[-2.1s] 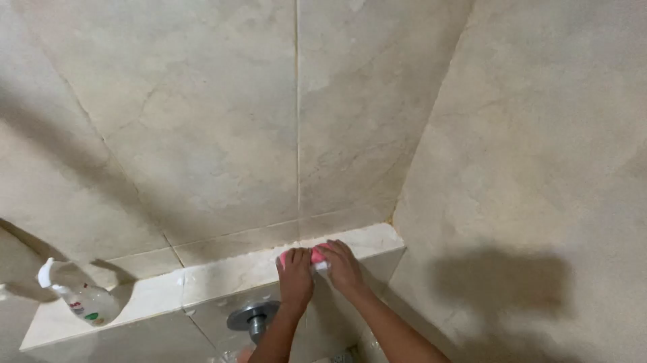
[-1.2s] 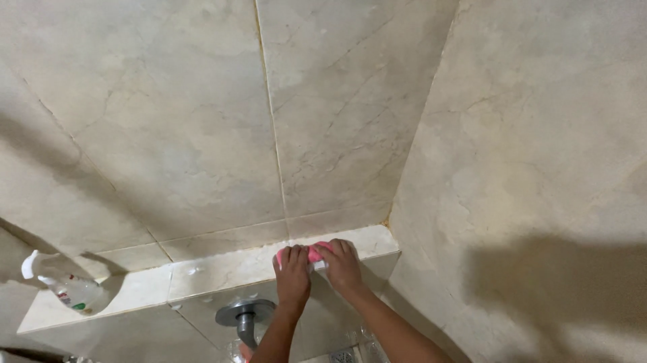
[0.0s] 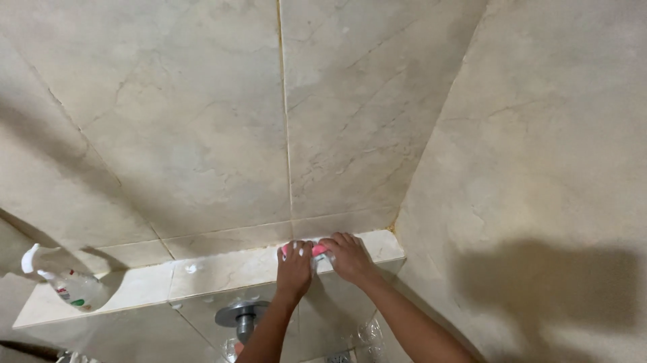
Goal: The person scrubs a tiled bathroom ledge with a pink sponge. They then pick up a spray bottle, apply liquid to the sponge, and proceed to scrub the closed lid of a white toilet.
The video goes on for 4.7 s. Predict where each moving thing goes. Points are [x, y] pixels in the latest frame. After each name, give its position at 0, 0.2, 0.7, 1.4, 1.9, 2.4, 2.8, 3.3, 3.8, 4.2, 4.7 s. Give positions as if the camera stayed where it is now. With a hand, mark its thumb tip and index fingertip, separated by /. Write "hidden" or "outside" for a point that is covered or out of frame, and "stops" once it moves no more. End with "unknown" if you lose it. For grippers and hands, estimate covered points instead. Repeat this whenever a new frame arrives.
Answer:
pink sponge: [311, 249] [314, 252] [314, 250] [316, 247] [321, 248] [321, 249] [326, 255] [325, 243] [331, 251] [335, 247] [336, 249]
left hand: [308, 260]/[308, 242] [317, 265]/[313, 244] [310, 266]/[310, 242] [317, 277]/[311, 248] [317, 274]/[316, 247] [321, 275]/[317, 251] [325, 280]/[322, 256] [324, 263]/[321, 241] [331, 277]/[327, 253] [335, 274]/[330, 249] [337, 273]/[333, 251]
right hand: [329, 254]/[323, 242] [326, 260]/[323, 244] [333, 254]/[321, 243] [325, 274]/[318, 246] [327, 269]/[323, 244] [329, 273]/[324, 248] [332, 276]/[329, 254] [333, 260]/[328, 240] [340, 273]/[334, 250] [340, 260]/[337, 244] [341, 263]/[339, 245]

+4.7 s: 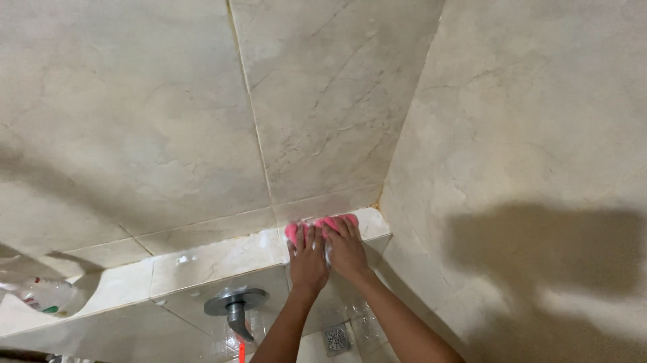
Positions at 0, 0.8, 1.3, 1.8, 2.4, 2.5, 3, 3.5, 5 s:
pink sponge: [321, 227] [328, 220] [332, 231] [335, 225] [341, 225] [343, 229] [346, 227] [347, 213] [342, 220]
left hand: [325, 252]/[319, 229] [336, 238]/[326, 218] [338, 255]/[329, 232] [342, 243]/[333, 225] [344, 251]/[339, 228] [348, 255]/[340, 230] [352, 254]/[345, 226] [352, 236]/[346, 213] [344, 249]/[343, 221]
right hand: [328, 241]/[325, 222] [338, 233]/[331, 215] [341, 245]/[336, 228] [342, 236]/[339, 220] [351, 240]/[345, 220] [351, 244]/[347, 224] [356, 250]/[352, 226] [353, 227]/[351, 207] [348, 232]/[356, 214]

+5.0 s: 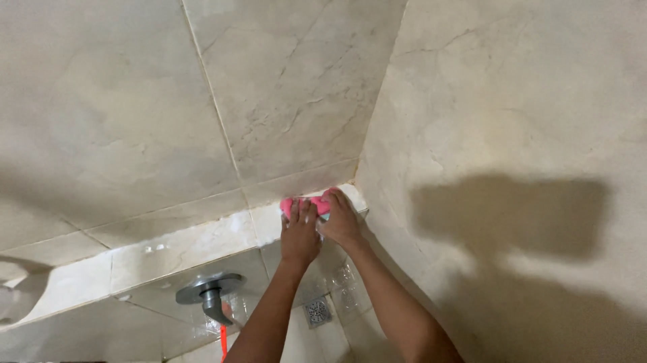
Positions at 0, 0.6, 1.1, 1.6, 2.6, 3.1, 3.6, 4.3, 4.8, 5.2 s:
pink sponge: [311, 204] [293, 204] [290, 210] [270, 221] [266, 220] [265, 213] [262, 211] [262, 208] [264, 213] [262, 214]
left hand: [315, 233]/[313, 205] [299, 222]/[291, 203] [294, 232]/[287, 211] [274, 241]/[263, 220] [274, 256]/[265, 229] [270, 247]/[264, 217] [268, 247]/[259, 211] [266, 240]/[258, 210] [263, 225]/[258, 211] [263, 239]/[257, 217]
right hand: [318, 216]/[325, 197] [300, 212]/[304, 197] [296, 222]/[301, 203] [273, 243]/[272, 219] [275, 248]/[271, 229] [277, 240]/[270, 216] [270, 236]/[265, 209] [268, 236]/[265, 207] [269, 229]/[266, 208] [269, 242]/[266, 218]

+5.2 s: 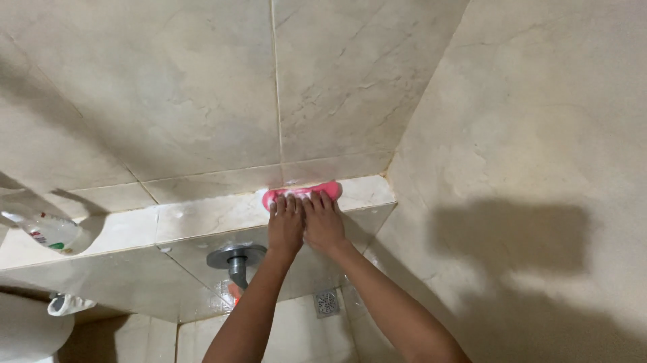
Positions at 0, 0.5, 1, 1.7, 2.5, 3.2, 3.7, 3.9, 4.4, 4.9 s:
pink sponge: [301, 195] [303, 197] [300, 195] [300, 198] [299, 196] [299, 195] [297, 195] [296, 196] [296, 208] [289, 199]
left hand: [298, 218]/[296, 197] [297, 222]/[297, 199] [296, 211]/[294, 196] [298, 217]/[294, 200] [294, 214]/[293, 198] [292, 224]/[287, 197] [290, 216]/[286, 197] [288, 221]/[285, 197] [287, 245]/[280, 212] [281, 228]/[276, 197]
right hand: [305, 222]/[305, 198] [303, 231]/[306, 201] [299, 223]/[303, 195] [304, 228]/[304, 201] [298, 223]/[302, 196] [296, 226]/[300, 196] [297, 219]/[300, 196] [298, 225]/[298, 196] [292, 246]/[296, 211] [283, 231]/[290, 198]

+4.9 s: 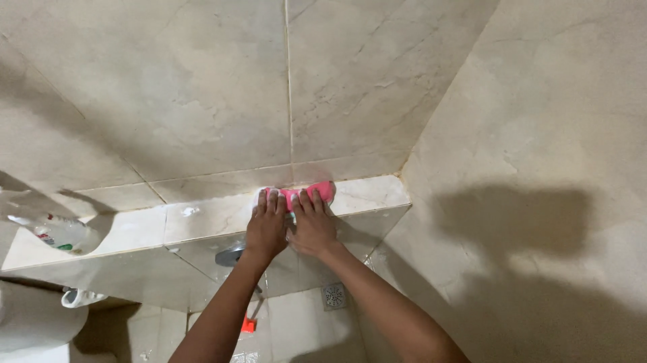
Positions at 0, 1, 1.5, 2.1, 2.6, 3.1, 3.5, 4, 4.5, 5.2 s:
pink sponge: [294, 197] [293, 203] [287, 197] [290, 194] [281, 210] [276, 193] [275, 205] [260, 208] [253, 195] [246, 211]
left hand: [286, 227]/[280, 195] [287, 240]/[283, 208] [286, 230]/[279, 197] [283, 226]/[276, 198] [274, 242]/[266, 214] [270, 208]/[264, 193] [262, 227]/[261, 208] [238, 230]/[243, 211] [241, 212]/[241, 196] [241, 243]/[235, 213]
right hand: [288, 231]/[295, 196] [293, 237]/[291, 205] [289, 231]/[290, 204] [286, 223]/[288, 194] [280, 244]/[282, 215] [276, 217]/[278, 192] [272, 237]/[277, 206] [250, 249]/[258, 215] [246, 228]/[253, 195] [246, 246]/[247, 217]

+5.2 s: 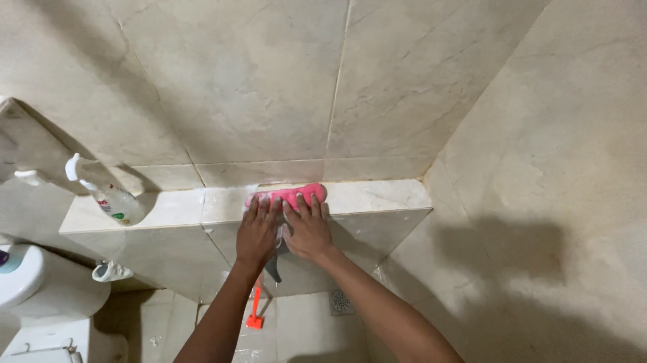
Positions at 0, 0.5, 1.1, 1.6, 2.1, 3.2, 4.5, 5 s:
pink sponge: [286, 198] [286, 182] [278, 196] [256, 199] [259, 191] [234, 204] [235, 201] [241, 191]
left hand: [279, 227]/[276, 198] [278, 200]/[276, 181] [266, 223]/[265, 199] [241, 232]/[243, 205] [252, 210]/[249, 194] [225, 226]/[224, 204] [220, 223]/[225, 205] [233, 207]/[234, 194]
right hand: [284, 229]/[286, 203] [281, 204]/[286, 180] [270, 226]/[275, 200] [246, 228]/[252, 204] [252, 214]/[258, 191] [228, 233]/[236, 207] [235, 223]/[234, 203] [237, 205]/[238, 195]

